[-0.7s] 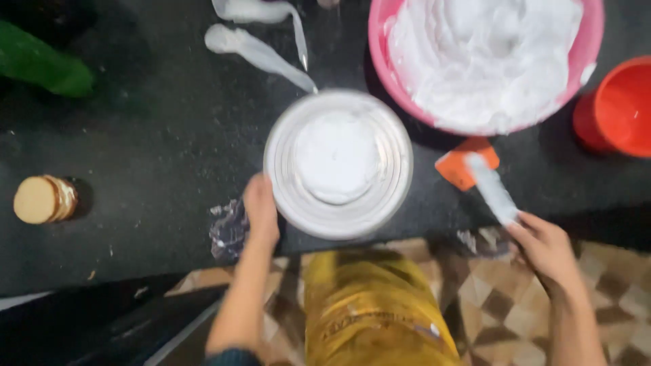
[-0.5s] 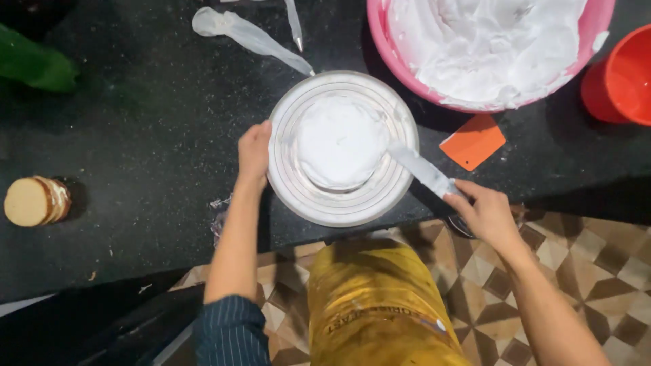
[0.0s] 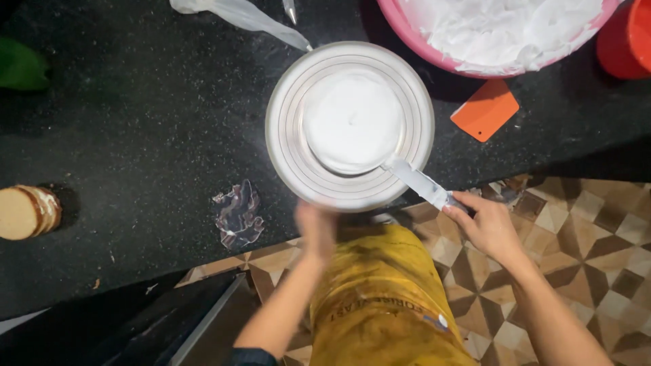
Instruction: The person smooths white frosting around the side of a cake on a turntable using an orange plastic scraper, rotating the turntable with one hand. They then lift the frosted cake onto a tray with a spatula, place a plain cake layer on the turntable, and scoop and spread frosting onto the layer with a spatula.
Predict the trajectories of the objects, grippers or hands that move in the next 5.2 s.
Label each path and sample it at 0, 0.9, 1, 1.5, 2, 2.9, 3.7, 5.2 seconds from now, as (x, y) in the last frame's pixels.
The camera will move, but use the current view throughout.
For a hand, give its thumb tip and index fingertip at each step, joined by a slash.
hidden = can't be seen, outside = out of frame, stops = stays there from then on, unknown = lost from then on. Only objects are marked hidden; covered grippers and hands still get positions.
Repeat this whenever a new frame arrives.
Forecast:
metal icing spatula with dark handle: (429, 190) (466, 209) (439, 228) (409, 227) (400, 228) (474, 203) (456, 214) (476, 181)
round metal cake turntable: (350, 127) (385, 146) stops
white frosted cake: (353, 122) (395, 147) stops
left hand: (326, 207)/(334, 201) (417, 276)/(434, 273) (426, 290)/(440, 269) (407, 287)/(423, 256) (398, 288)/(416, 254) (367, 230)/(379, 225) (438, 246)/(456, 214) (491, 275)/(504, 269)
right hand: (446, 211)/(452, 197) (478, 245)/(479, 216) (461, 264)/(457, 235) (431, 269)/(421, 232) (422, 271)/(414, 233) (475, 218)/(474, 195) (461, 236)/(450, 199) (486, 184)/(476, 193)

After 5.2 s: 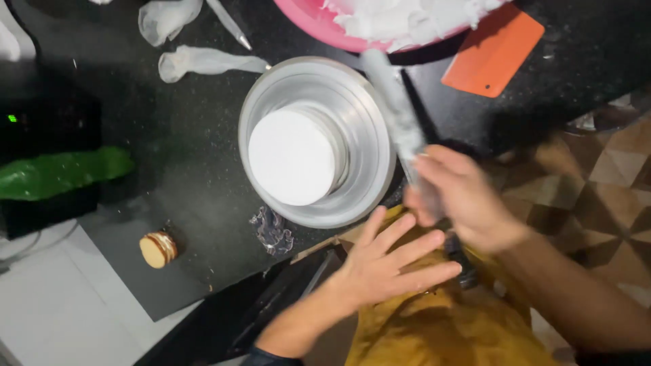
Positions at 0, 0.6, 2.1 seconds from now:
metal icing spatula with dark handle: (413, 163) (365, 206) (448, 102)
white frosted cake: (295, 156) (295, 156) (320, 122)
left hand: (432, 268)/(447, 259) (360, 304)/(342, 300) (326, 206)/(339, 200)
right hand: (423, 162)/(418, 174) (363, 218)/(343, 219) (457, 129)/(439, 121)

